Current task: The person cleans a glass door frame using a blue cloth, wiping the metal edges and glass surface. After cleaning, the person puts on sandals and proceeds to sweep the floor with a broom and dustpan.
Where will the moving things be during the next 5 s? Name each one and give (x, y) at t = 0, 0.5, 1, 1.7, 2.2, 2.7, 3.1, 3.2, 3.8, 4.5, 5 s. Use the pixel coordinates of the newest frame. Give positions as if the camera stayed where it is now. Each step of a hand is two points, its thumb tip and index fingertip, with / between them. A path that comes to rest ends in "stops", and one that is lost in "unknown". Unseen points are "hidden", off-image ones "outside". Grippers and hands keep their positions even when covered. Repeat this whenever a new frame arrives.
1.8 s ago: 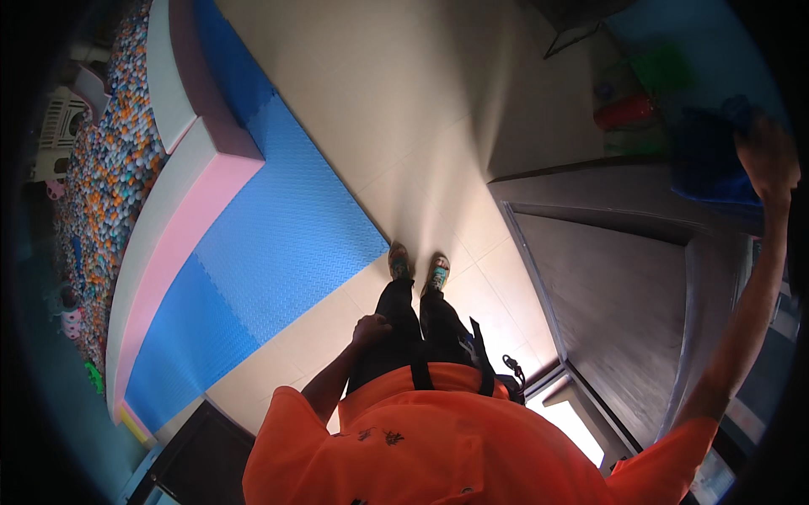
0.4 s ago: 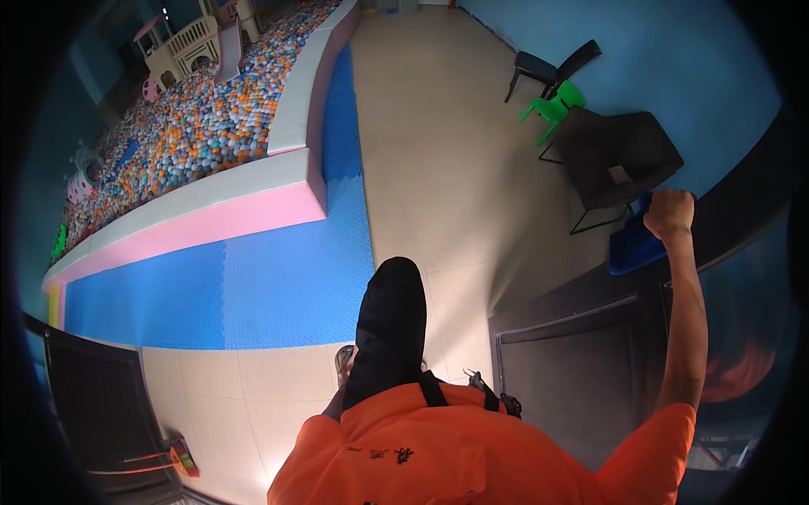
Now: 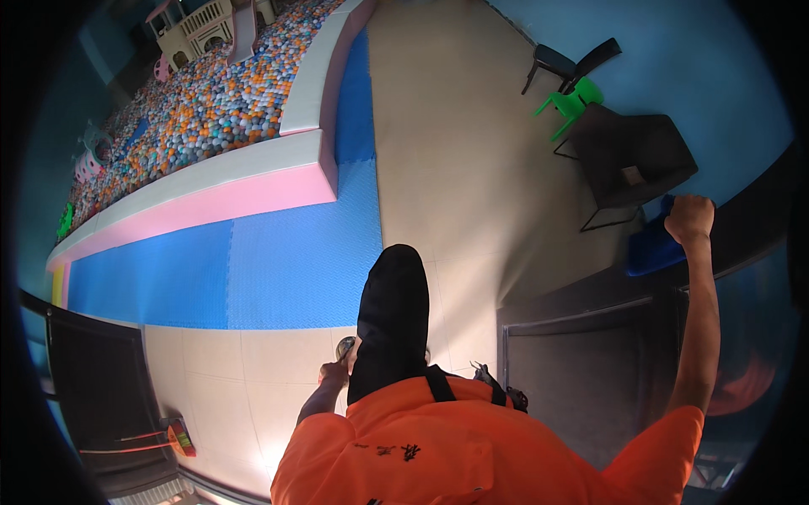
blue cloth: (654, 246) (655, 245) (658, 247) (642, 257) (585, 277) (550, 243) (551, 140) (553, 134) (536, 111) (521, 153) (509, 159)
left hand: (343, 373)/(338, 374) (352, 392)/(345, 395) (346, 387)/(339, 388) (349, 319)/(349, 320) (376, 238)/(377, 244) (413, 146)/(414, 153) (433, 116)/(434, 122) (435, 113)/(436, 118) (449, 66)/(448, 69) (500, 91)/(500, 96) (547, 112)/(544, 115)
right hand: (682, 218)/(682, 221) (683, 214)/(684, 217) (685, 212)/(686, 214) (667, 238)/(667, 238) (600, 278)/(608, 273) (553, 238)/(561, 244) (553, 139)/(559, 143) (554, 132)/(561, 137) (537, 108)/(544, 118) (519, 143)/(515, 154) (510, 153)/(510, 163)

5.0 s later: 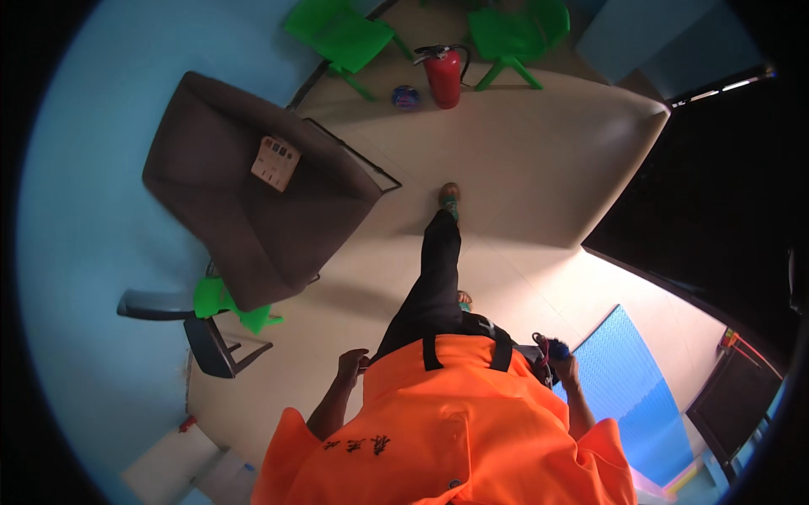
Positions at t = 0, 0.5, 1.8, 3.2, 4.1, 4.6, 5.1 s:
blue cloth: (557, 352) hidden (579, 246) (661, 365) (730, 316) (749, 306) (758, 319)
left hand: (362, 351)/(366, 349) (359, 277)/(365, 279) (404, 198)/(406, 199) (661, 369)/(668, 356) (723, 319)/(722, 314) (746, 313)/(747, 310) (757, 323)/(758, 320)
right hand: (551, 358)/(552, 347) (537, 329)/(537, 326) (581, 256)/(585, 254) (664, 369)/(658, 365) (732, 328)/(732, 323) (744, 350)/(742, 347) (762, 345)/(762, 343)

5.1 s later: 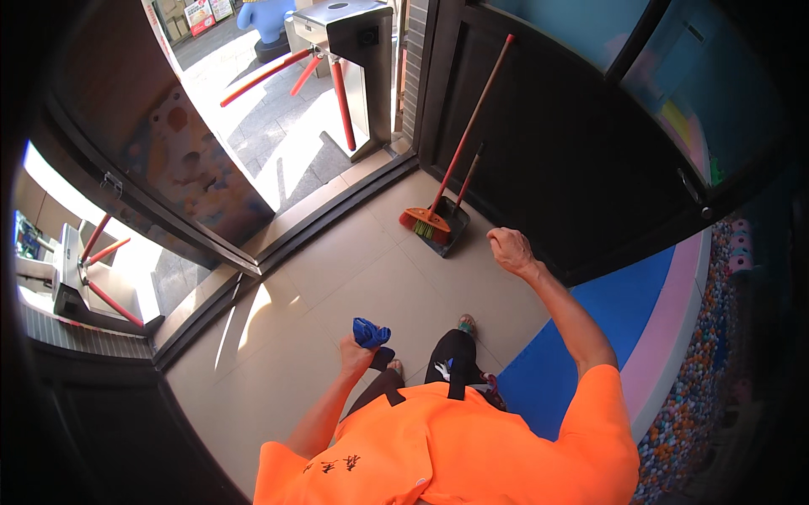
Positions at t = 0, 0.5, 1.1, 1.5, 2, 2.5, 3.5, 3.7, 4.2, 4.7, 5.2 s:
blue cloth: (370, 335) (487, 200) (477, 183) (431, 295) (373, 502) outside hidden hidden hidden hidden hidden
orange broom with long handle: (458, 149) (458, 149) (472, 180) (413, 231) (325, 376) (295, 481) outside outside outside outside outside
black long-handled dustpan: (449, 227) (449, 227) (445, 230) (407, 322) (374, 475) outside outside outside outside stops
left hand: (381, 341)/(377, 333) (486, 206)/(469, 181) (471, 185)/(467, 180) (430, 296)/(418, 291) (376, 504)/outside outside unknown
right hand: (495, 239)/(491, 235) (472, 120)/(465, 113) (478, 130)/(478, 131) (467, 178)/(468, 172) (351, 370)/(354, 359) (266, 495)/(262, 492) outside outside outside outside outside

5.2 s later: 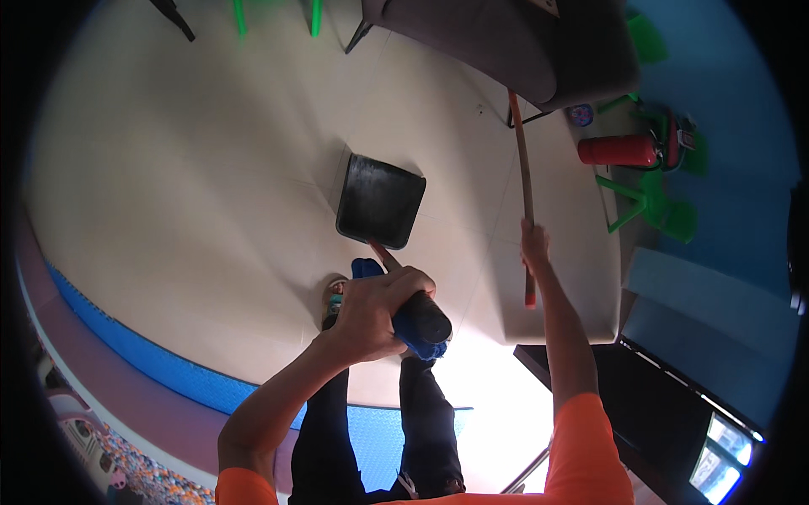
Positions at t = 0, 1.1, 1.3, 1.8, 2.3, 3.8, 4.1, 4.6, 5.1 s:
blue cloth: (415, 331) (387, 318) (377, 310) (377, 310) (378, 314) (418, 314) (414, 283) (431, 225) (370, 248)
orange broom with long handle: (523, 170) (497, 179) (484, 204) (481, 165) (453, 227) (507, 329) (566, 310) (522, 288) (594, 306)
black long-handled dustpan: (379, 203) (457, 231) (438, 230) (436, 223) (466, 234) (485, 263) (472, 267) (454, 199) (427, 199)
left hand: (427, 310)/(430, 296) (391, 318)/(370, 310) (403, 315)/(380, 309) (396, 316)/(380, 307) (373, 300)/(360, 296) (421, 295)/(423, 292) (423, 270)/(430, 267) (420, 209)/(439, 207) (366, 228)/(381, 228)
right hand: (523, 227)/(526, 246) (473, 244)/(475, 246) (466, 247)/(458, 253) (457, 212)/(454, 220) (472, 359)/(473, 361) (485, 471)/(481, 484) (536, 452)/(528, 466) (510, 393)/(521, 383) (593, 418)/(593, 413)

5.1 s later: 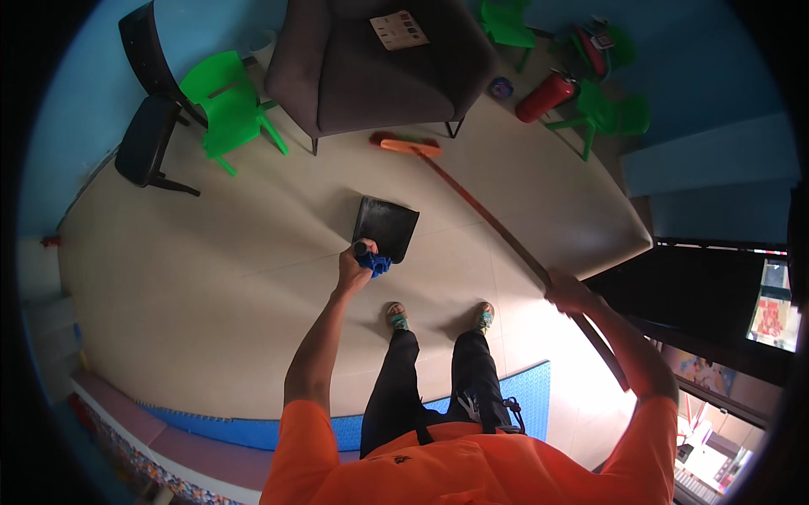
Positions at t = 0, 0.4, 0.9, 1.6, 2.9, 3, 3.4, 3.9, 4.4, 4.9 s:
blue cloth: (374, 263) (365, 279) (358, 319) (347, 355) (325, 367) (328, 372) (340, 393) (355, 402) (344, 410) (377, 412)
orange broom with long handle: (498, 229) (476, 302) (503, 265) (449, 243) (463, 366) (493, 358) (563, 355) (533, 388) (481, 302) (466, 200)
black long-handled dustpan: (387, 229) (371, 255) (363, 278) (347, 303) (345, 326) (350, 331) (370, 359) (382, 372) (367, 366) (383, 350)
left hand: (369, 256)/(374, 252) (356, 277)/(363, 270) (354, 312)/(356, 308) (340, 343)/(344, 344) (326, 357)/(323, 356) (328, 362)/(324, 359) (339, 392)/(334, 382) (353, 397)/(348, 391) (346, 401)/(339, 399) (370, 407)/(364, 405)
right hand: (548, 292)/(549, 290) (530, 347)/(530, 340) (532, 323)/(526, 314) (479, 284)/(483, 281) (539, 424)/(536, 417) (550, 414)/(548, 410) (567, 388)/(570, 385) (557, 425)/(560, 427) (519, 377)/(528, 380) (508, 293)/(514, 300)

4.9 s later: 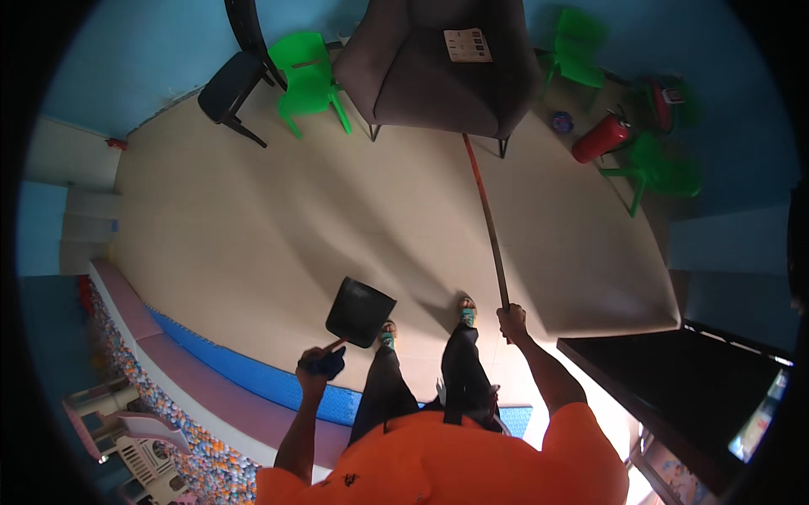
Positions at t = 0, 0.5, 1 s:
blue cloth: (329, 365) (365, 388) (366, 399)
orange broom with long handle: (485, 208) (457, 178) (470, 228)
black long-handled dustpan: (359, 313) (414, 308) (393, 329)
left hand: (325, 357)/(321, 353) (356, 390)/(350, 386) (363, 397)/(357, 393)
right hand: (499, 310)/(502, 319) (461, 231)/(466, 236) (523, 328)/(524, 323)

